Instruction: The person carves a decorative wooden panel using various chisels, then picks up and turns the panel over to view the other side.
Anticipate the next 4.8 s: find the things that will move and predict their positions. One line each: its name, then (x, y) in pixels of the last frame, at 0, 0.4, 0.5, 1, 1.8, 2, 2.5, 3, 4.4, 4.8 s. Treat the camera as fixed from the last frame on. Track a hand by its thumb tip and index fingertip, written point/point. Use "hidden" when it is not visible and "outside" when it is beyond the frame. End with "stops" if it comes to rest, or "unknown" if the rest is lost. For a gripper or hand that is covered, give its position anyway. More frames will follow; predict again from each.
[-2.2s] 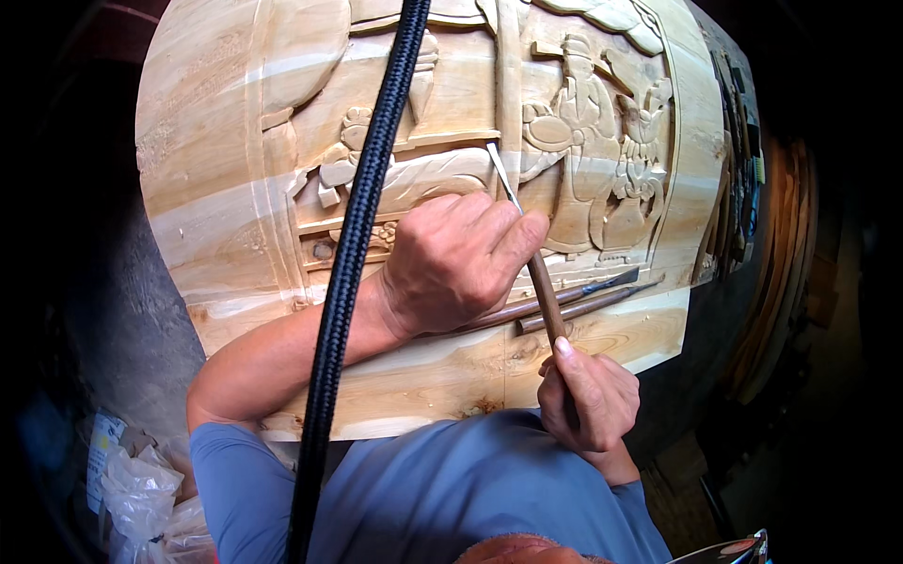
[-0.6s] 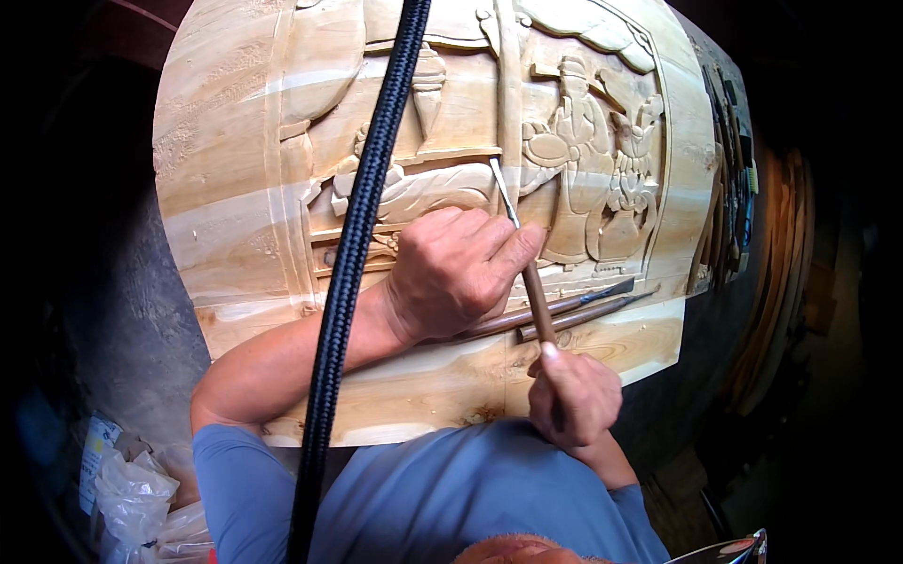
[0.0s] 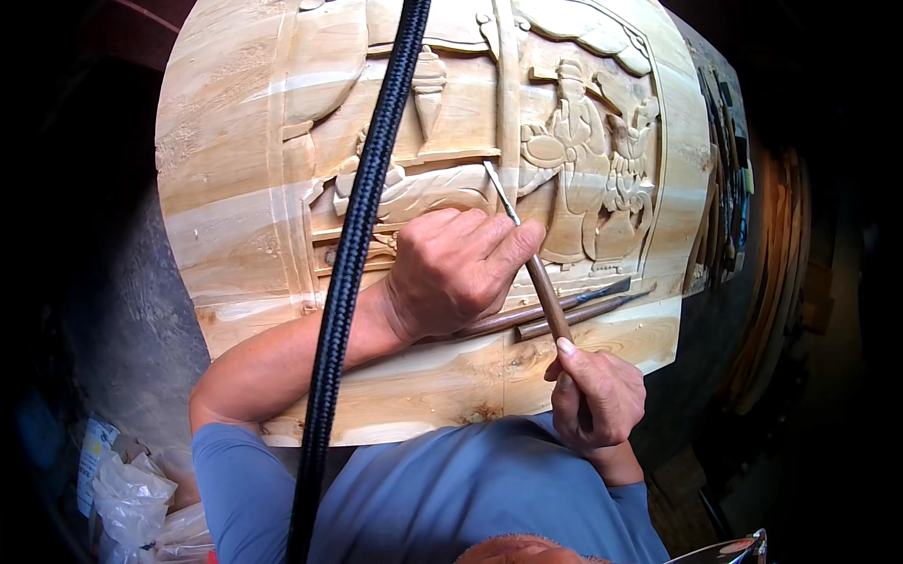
wooden-handled flat chisel: (539, 279) (528, 280) (523, 282) (536, 284) (522, 282) (518, 284) (546, 283) (536, 280) (527, 281) (529, 282)
right hand: (571, 358)/(566, 339) (547, 368)/(550, 342) (536, 369)/(538, 345) (555, 371)/(558, 350) (537, 370)/(539, 344) (534, 371)/(536, 346) (576, 371)/(574, 350) (555, 366)/(558, 346) (537, 372)/(545, 342) (544, 366)/(546, 339)

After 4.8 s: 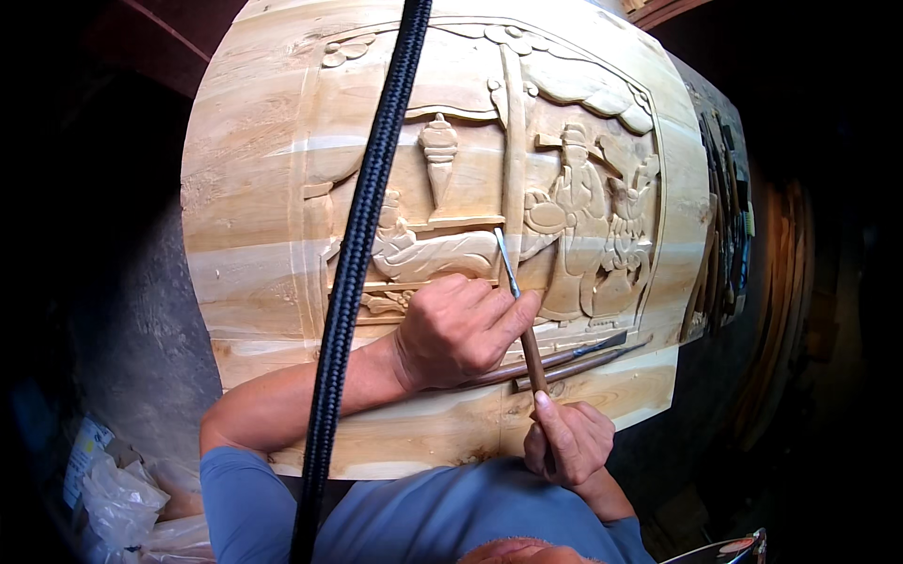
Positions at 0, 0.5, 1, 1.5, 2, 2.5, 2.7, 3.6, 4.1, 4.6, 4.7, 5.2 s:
wooden-handled flat chisel: (528, 338) (541, 357) (557, 343) (610, 277) (626, 253) (624, 244) (622, 240) (618, 239) (616, 244) (606, 244) stops
left hand: (509, 311)/(532, 295) (507, 343)/(540, 318) (510, 334)/(546, 311) (606, 289)/(632, 256) (605, 264)/(633, 229) (606, 260)/(626, 219) (604, 257)/(625, 216) (601, 257)/(620, 215) (614, 263)/(620, 216) (610, 261)/(602, 222) (607, 260)/(598, 223) (604, 260)/(616, 223)
right hand: (539, 415)/(541, 391) (559, 431)/(571, 402) (629, 385)/(610, 353) (674, 306)/(654, 282) (681, 269)/(666, 245) (681, 256)/(664, 235) (680, 249)/(664, 230) (676, 245)/(659, 227) (670, 251)/(652, 231) (656, 249)/(638, 230) stops

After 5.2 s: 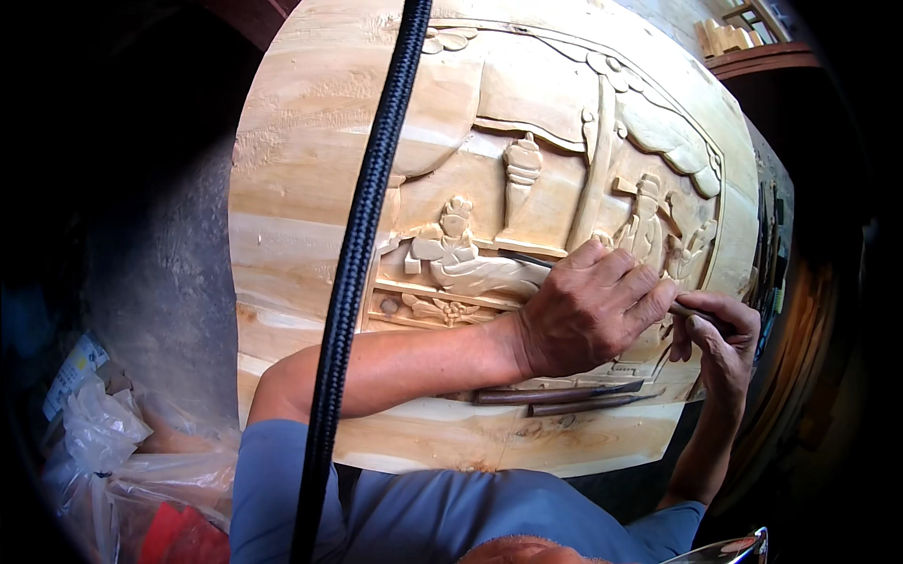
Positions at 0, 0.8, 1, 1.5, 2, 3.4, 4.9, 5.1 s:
wooden-handled flat chisel: (649, 298) (633, 307) (701, 312) (694, 341) (631, 358) (652, 374) (576, 350) (582, 344)
left hand: (646, 314)/(667, 283) (633, 382)/(652, 377) (622, 382)/(638, 371) (557, 397)/(564, 389) (430, 411)/(446, 403) (450, 421)/(476, 413) (515, 347)/(549, 325) (515, 346)/(548, 319)
right hand: (693, 316)/(680, 295) (709, 339)/(690, 311) (722, 359)/(703, 327) (701, 388)/(676, 374) (646, 407)/(623, 388) (639, 418)/(611, 417) (635, 392)/(637, 366) (642, 384)/(641, 357)

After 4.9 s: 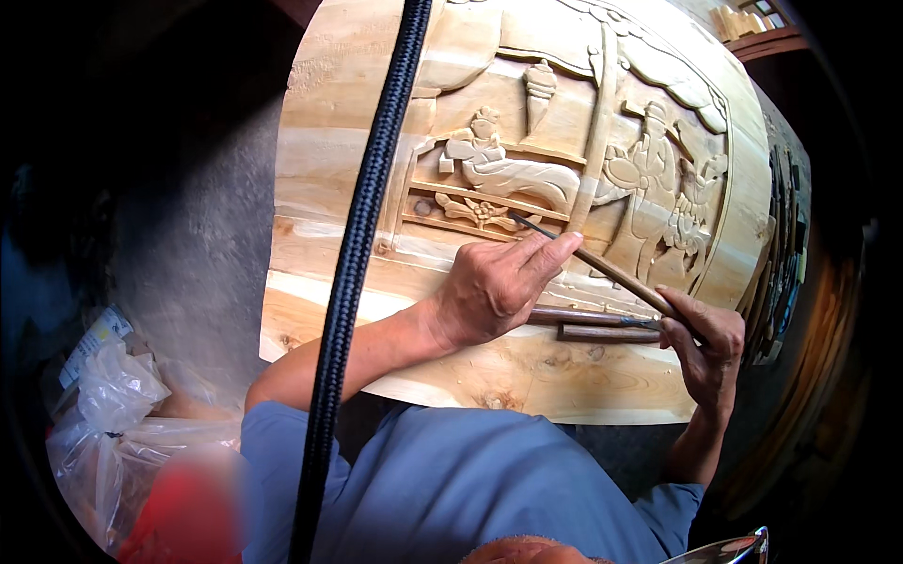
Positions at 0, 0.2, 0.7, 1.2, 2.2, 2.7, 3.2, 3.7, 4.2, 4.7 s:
wooden-handled flat chisel: (604, 266) (609, 260) (581, 348) (572, 329) (608, 347) (696, 335) (601, 414) (746, 386) (768, 278) (763, 242)
left hand: (544, 266)/(576, 234) (544, 265)/(575, 228) (536, 346)/(562, 310) (517, 329)/(551, 291) (561, 365)/(585, 348) (552, 392)/(574, 383) (543, 371)/(585, 360) (506, 349)/(514, 342) (530, 351)/(549, 332) (568, 330)/(594, 296)
right hand: (665, 318)/(665, 287) (671, 309)/(668, 277) (660, 392)/(651, 358) (624, 384)/(623, 352) (684, 401)/(643, 343) (707, 392)/(711, 342) (620, 426)/(594, 376) (755, 401)/(746, 362) (760, 303)/(764, 281) (760, 282)/(761, 254)

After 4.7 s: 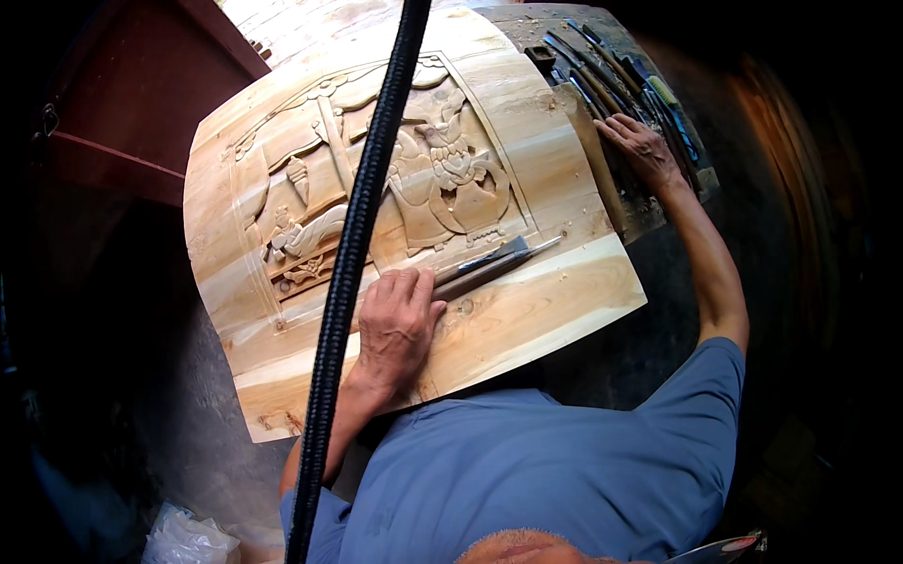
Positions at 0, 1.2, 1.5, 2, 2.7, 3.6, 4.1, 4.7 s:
carved wooden panel: (381, 204) (381, 204) (381, 204) (381, 204) (372, 200) (377, 200) (386, 227) (315, 210)
pair of wooden-handled chisels: (473, 275) (607, 190) (666, 134) (656, 114) hidden hidden hidden hidden
left hand: (439, 307)/(429, 269) (537, 322)/(541, 295) (333, 307)/(332, 286) (228, 342)/(219, 333) (198, 273)/(221, 281) (196, 265)/(223, 274) (190, 302)/(215, 302) (175, 441)/(160, 441)
right hand: (622, 140)/(600, 119) (611, 192)/(602, 199) (659, 132)/(667, 130) (656, 132)/(664, 126) (553, 89)/(555, 81) (553, 75)/(558, 84) (594, 62)/(604, 83) (460, 11)/(458, 12)

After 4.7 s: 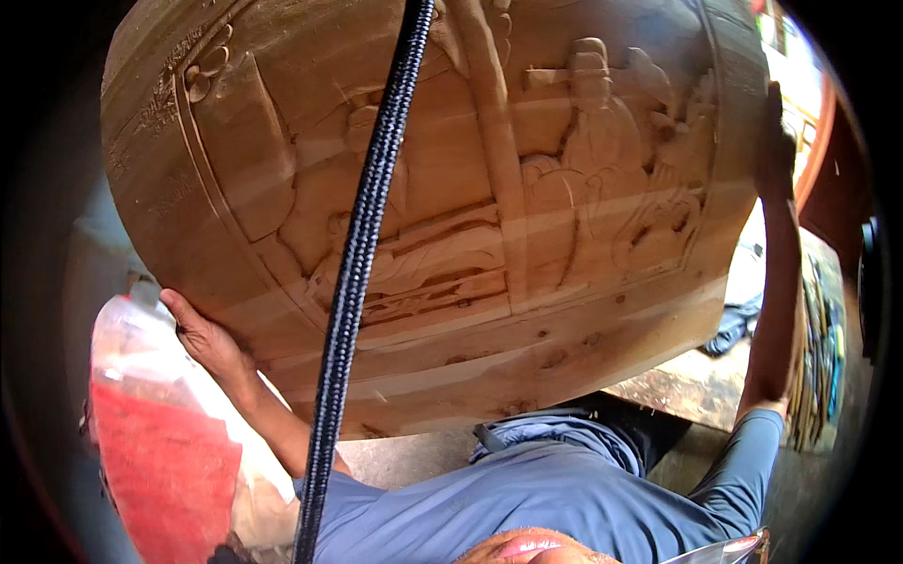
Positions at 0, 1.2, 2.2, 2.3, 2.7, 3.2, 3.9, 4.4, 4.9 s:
carved wooden panel: (466, 204) (448, 188) (448, 191) (447, 178) (443, 185) (489, 176) (534, 187) (552, 232) (549, 246)
left hand: (166, 294)/(172, 276) (123, 360)/(148, 307) (171, 415)/(178, 384) (172, 422)/(180, 388) (181, 412)/(187, 383) (200, 298)/(215, 287) (253, 209)/(267, 208) (313, 175)/(336, 184) (338, 159)/(354, 193)
right hand: (771, 99)/(766, 102) (670, 42)/(656, 66) (691, 51)/(673, 84) (695, 51)/(678, 85) (699, 53)/(676, 85) (756, 109)/(736, 131) (837, 250)/(812, 257) (834, 285)/(808, 303) (816, 287)/(794, 340)

